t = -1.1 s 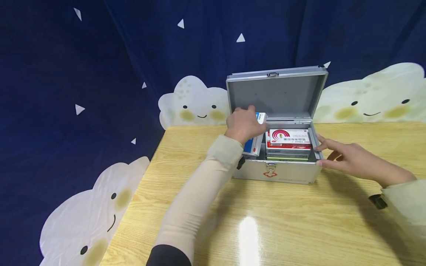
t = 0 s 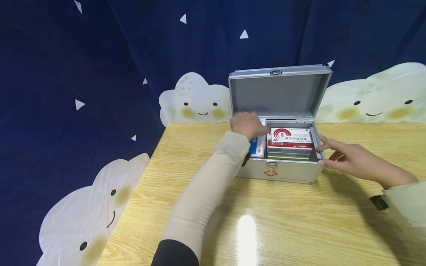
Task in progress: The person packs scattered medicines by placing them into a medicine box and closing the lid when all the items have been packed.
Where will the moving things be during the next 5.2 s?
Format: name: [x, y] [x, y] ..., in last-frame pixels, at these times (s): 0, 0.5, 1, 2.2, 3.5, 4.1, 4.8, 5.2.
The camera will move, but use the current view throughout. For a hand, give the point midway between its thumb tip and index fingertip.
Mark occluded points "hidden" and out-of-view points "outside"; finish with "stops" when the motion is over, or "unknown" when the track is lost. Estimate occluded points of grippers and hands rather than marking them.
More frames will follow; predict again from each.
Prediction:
blue and white medicine cartons: [256, 142] [258, 144] [258, 147] hidden hidden hidden [246, 150] [246, 150]

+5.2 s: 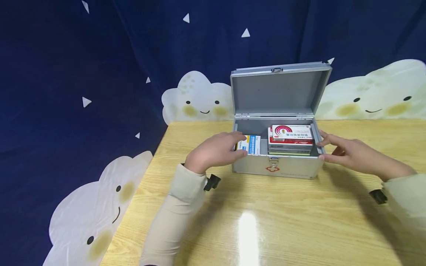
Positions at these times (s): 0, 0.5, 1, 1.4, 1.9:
left hand: [248, 146] [241, 146] [234, 126] [232, 95] unknown
right hand: [319, 152] [319, 153] [329, 129] [336, 101] unknown

